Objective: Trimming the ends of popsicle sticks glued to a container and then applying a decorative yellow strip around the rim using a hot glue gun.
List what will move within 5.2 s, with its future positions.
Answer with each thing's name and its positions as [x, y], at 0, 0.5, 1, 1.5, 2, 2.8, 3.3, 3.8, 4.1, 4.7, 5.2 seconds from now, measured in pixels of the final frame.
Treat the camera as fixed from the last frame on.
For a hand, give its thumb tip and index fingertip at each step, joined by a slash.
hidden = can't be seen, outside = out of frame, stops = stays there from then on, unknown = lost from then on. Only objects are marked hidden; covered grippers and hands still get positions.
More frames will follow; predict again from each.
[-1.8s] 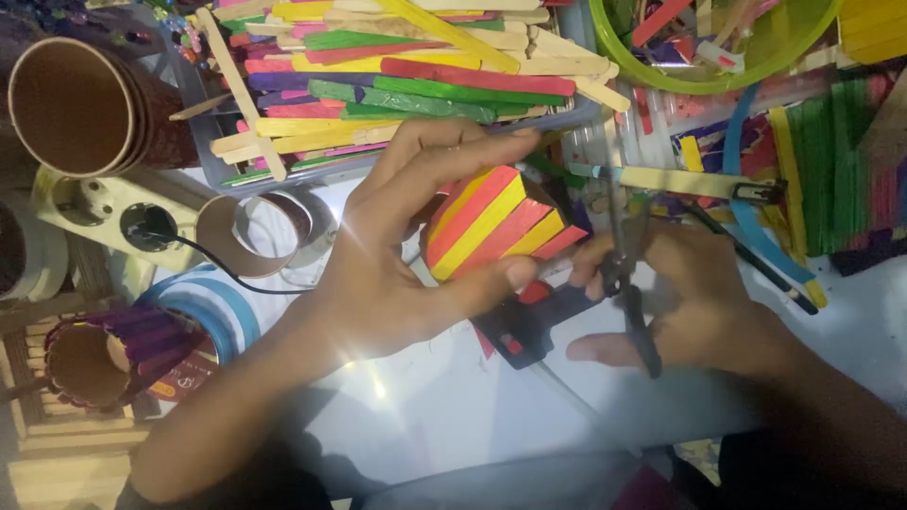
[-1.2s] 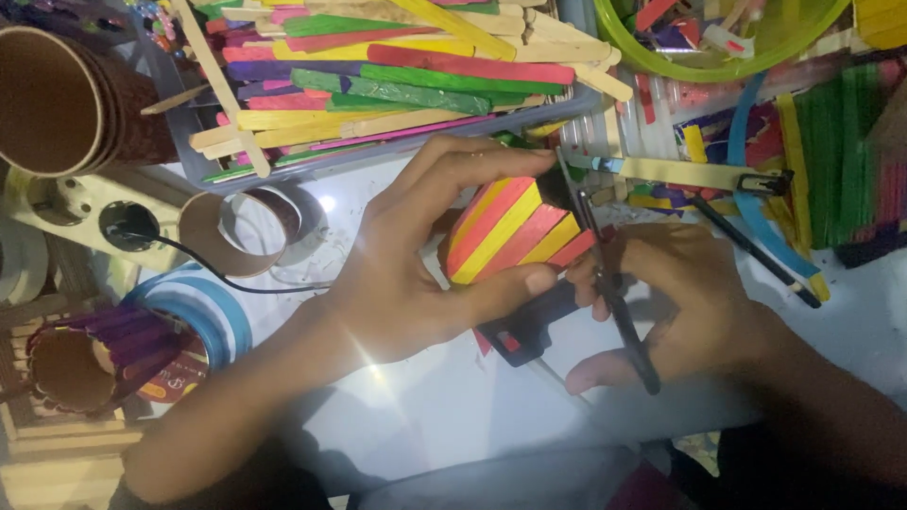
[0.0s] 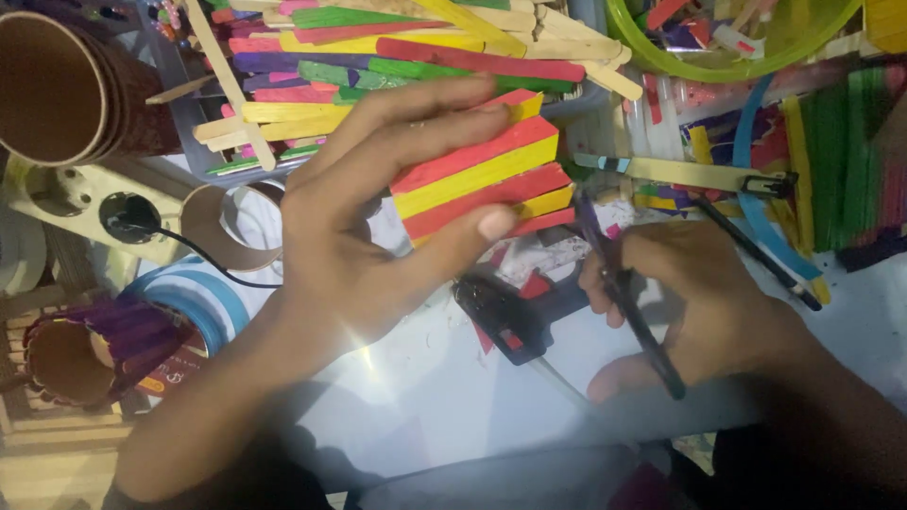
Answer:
paper cup covered with red and yellow sticks: [485, 177] [497, 192] [494, 186] [497, 192] [494, 188] [491, 193] [496, 195] [496, 190] [496, 190] [498, 196] [505, 188]
left hand: [500, 214]/[485, 117] [516, 228]/[500, 127] [512, 226]/[492, 128] [517, 261]/[505, 140] [513, 232]/[501, 133] [516, 237]/[515, 143] [512, 241]/[516, 151] [517, 242]/[515, 143] [514, 244]/[512, 145] [518, 254]/[511, 160] [520, 249]/[515, 155]
right hand: [587, 402]/[593, 301] [594, 409]/[587, 312] [592, 406]/[588, 313] [592, 400]/[596, 324] [597, 407]/[604, 330] [633, 431]/[610, 337] [636, 435]/[612, 332] [632, 429]/[612, 328] [629, 427]/[599, 325] [594, 422]/[596, 314] [583, 414]/[594, 297]

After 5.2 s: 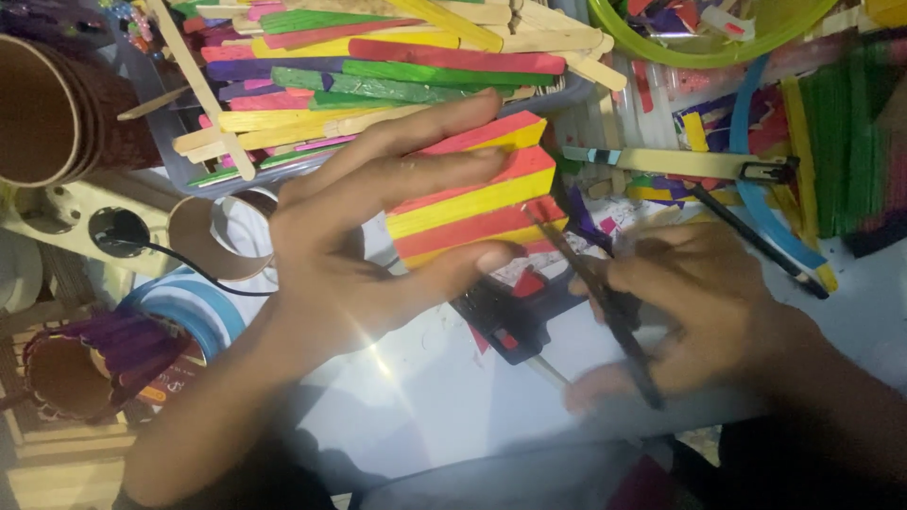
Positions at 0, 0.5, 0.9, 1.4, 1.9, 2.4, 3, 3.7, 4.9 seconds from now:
left hand: [496, 256]/[483, 161] [488, 249]/[474, 149] [493, 243]/[474, 145] [493, 241]/[470, 141] [495, 246]/[472, 141] [490, 253]/[476, 154] [490, 256]/[476, 157] [498, 253]/[476, 157] [498, 244]/[469, 144]
right hand: [575, 418]/[584, 297] [615, 446]/[584, 314] [608, 438]/[586, 314] [611, 436]/[579, 309] [590, 421]/[582, 305] [585, 416]/[577, 291] [581, 429]/[572, 300] [556, 419]/[572, 298] [593, 452]/[601, 344]

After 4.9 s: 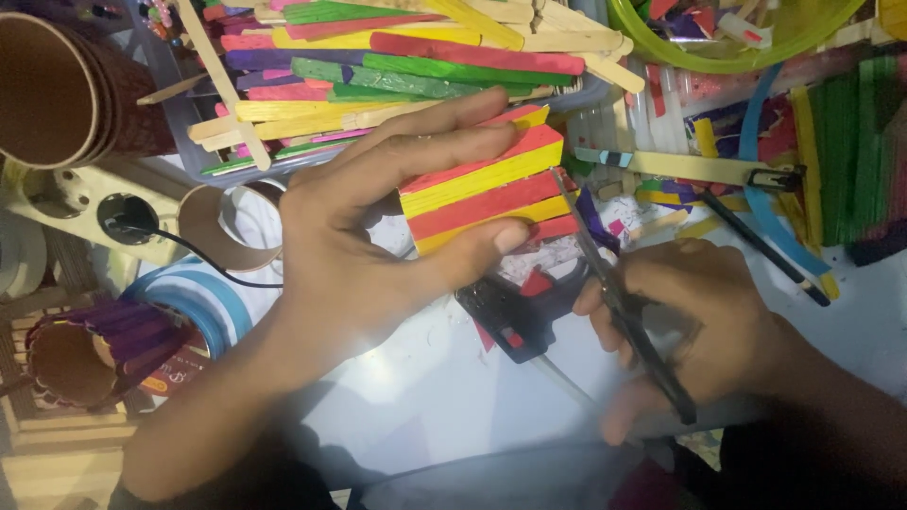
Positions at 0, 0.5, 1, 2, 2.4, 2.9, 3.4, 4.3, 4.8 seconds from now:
left hand: [520, 237]/[497, 135] [518, 243]/[494, 145] [518, 252]/[495, 146] [508, 261]/[491, 155] [514, 253]/[497, 150] [514, 258]/[492, 149] [511, 272]/[494, 157] [502, 259]/[499, 153] [504, 256]/[496, 150]
right hand: [604, 448]/[612, 341] [591, 436]/[605, 340] [591, 425]/[585, 306] [581, 409]/[578, 297] [581, 399]/[576, 282] [583, 395]/[583, 288] [579, 387]/[589, 286] [597, 417]/[576, 299] [604, 425]/[577, 294]

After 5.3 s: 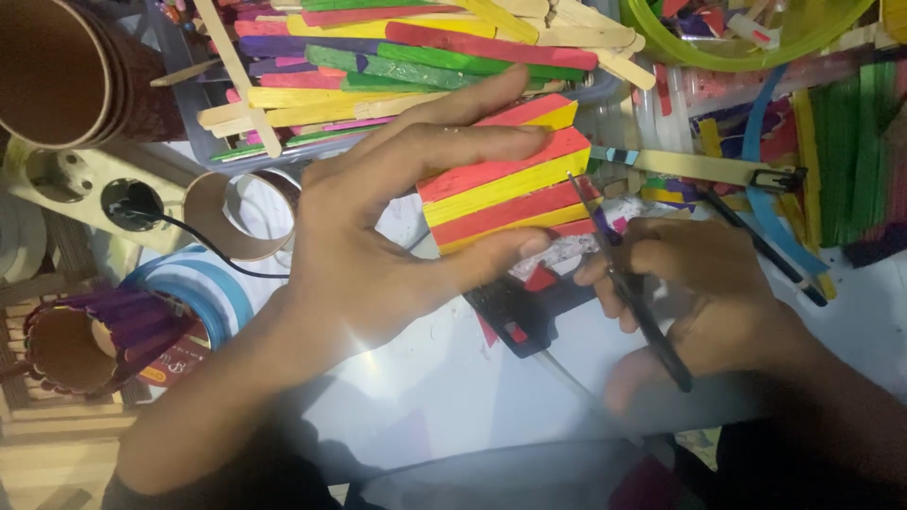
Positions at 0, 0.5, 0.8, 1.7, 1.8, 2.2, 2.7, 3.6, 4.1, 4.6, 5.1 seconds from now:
paper cup covered with red and yellow sticks: [507, 180] [505, 181] [504, 180] [502, 183] [505, 184] [504, 185] [499, 184] [469, 140] [573, 263] [587, 274] [550, 257]
black-handled scissors: [621, 273] [616, 272] [615, 271] [612, 270] [615, 271] [608, 274] [608, 271] [640, 182] [630, 189] stops
left hand: [527, 253]/[521, 139] [526, 250]/[521, 137] [529, 250]/[522, 144] [531, 260]/[520, 145] [534, 257]/[522, 148] [539, 259]/[524, 146] [534, 260]/[522, 151] [502, 205]/[474, 78] [613, 316]/[595, 214] [602, 338]/[594, 311] [552, 282]/[545, 230]
right hand: [607, 406]/[592, 288] [592, 394]/[612, 306] [593, 387]/[591, 278] [592, 381]/[588, 285] [595, 382]/[596, 289] [588, 395]/[580, 284] [580, 378]/[588, 283] [679, 231]/[676, 137] [605, 298]/[616, 276] [614, 331]/[638, 241] [728, 251]/[733, 183]

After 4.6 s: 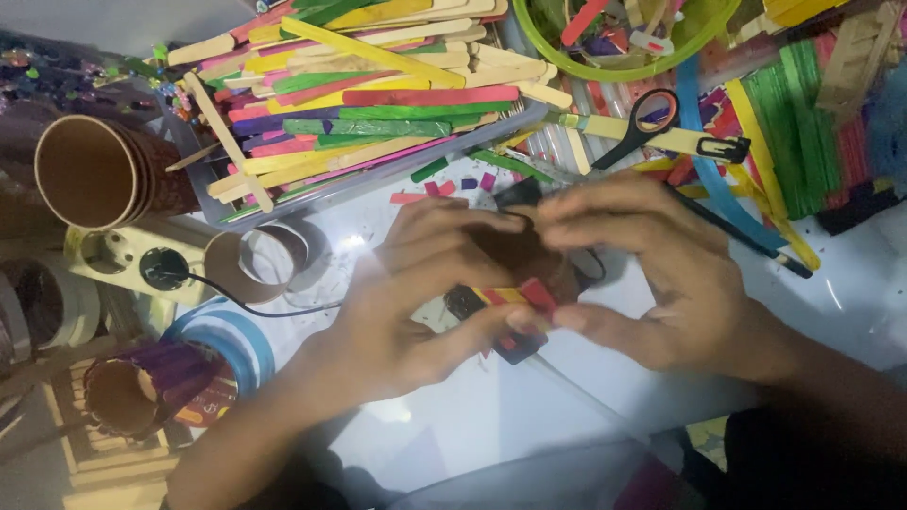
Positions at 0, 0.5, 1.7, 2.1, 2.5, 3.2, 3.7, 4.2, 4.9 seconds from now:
paper cup covered with red and yellow sticks: [513, 269] [469, 257] [194, 197] [225, 250] [300, 255] [228, 208] [288, 229] [269, 234] [389, 244]
black hot glue gun: [513, 340] [513, 340] [513, 340] [513, 340] [513, 340] [513, 340] [513, 340] [508, 345] [592, 241]
yellow popsicle stick: [373, 52] [373, 52] [373, 52] [351, 44] [386, 180] [473, 203] [459, 261] [459, 261] hidden
left hand: [527, 320]/[518, 299] [475, 278]/[459, 235] [169, 280]/[103, 267] [230, 282]/[166, 202] [335, 274]/[147, 109] [243, 210]/[95, 122] [258, 223]/[187, 137] [255, 202]/[235, 145] [362, 266]/[352, 235]
right hand: [551, 317]/[554, 235] [642, 234]/[638, 175] [490, 145]/[484, 126] [387, 53]/[365, 28] [450, 217]/[455, 175] [556, 206]/[549, 181] [560, 334]/[500, 283] [548, 348]/[497, 316] [570, 317]/[518, 262]

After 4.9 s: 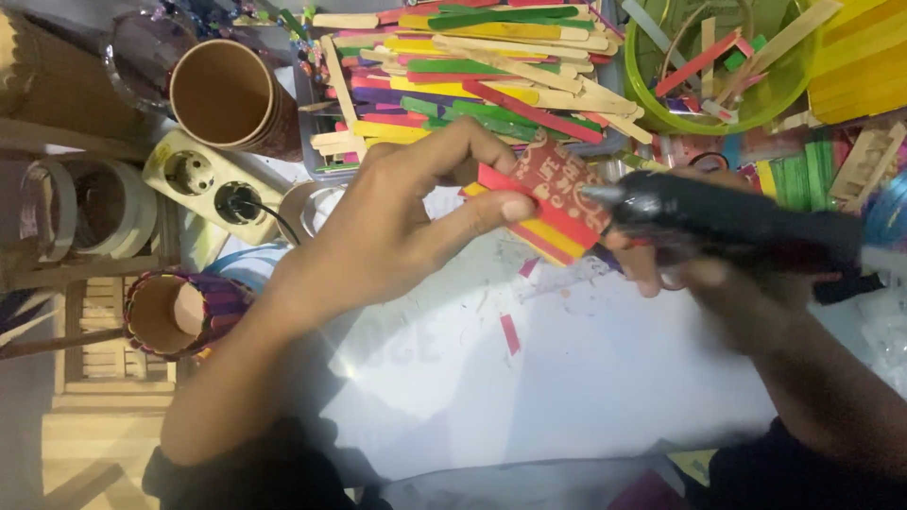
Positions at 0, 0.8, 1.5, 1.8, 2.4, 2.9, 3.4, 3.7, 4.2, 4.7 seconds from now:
paper cup covered with red and yellow sticks: [546, 198] [556, 182] [560, 184] [562, 187] [563, 188] [563, 188] [561, 184] [560, 179] [551, 175] [542, 171]
black hot glue gun: [716, 227] [689, 245] [691, 255] [693, 261] [686, 264] [688, 264] [690, 265] [698, 264] [705, 259] [712, 249]
left hand: [524, 210]/[506, 187] [554, 226]/[568, 214] [557, 239]/[561, 231] [555, 247]/[557, 228] [554, 247]/[561, 228] [555, 249]/[561, 230] [556, 245]/[560, 221] [557, 240]/[565, 220] [545, 239]/[559, 212] [539, 236]/[548, 200]
right hand: [696, 279]/[629, 242] [651, 271]/[638, 233] [654, 274]/[648, 241] [656, 285]/[659, 247] [643, 287]/[648, 244] [644, 285]/[664, 259] [651, 288]/[660, 255] [656, 290]/[681, 265] [653, 288]/[690, 273] [662, 255]/[681, 237]

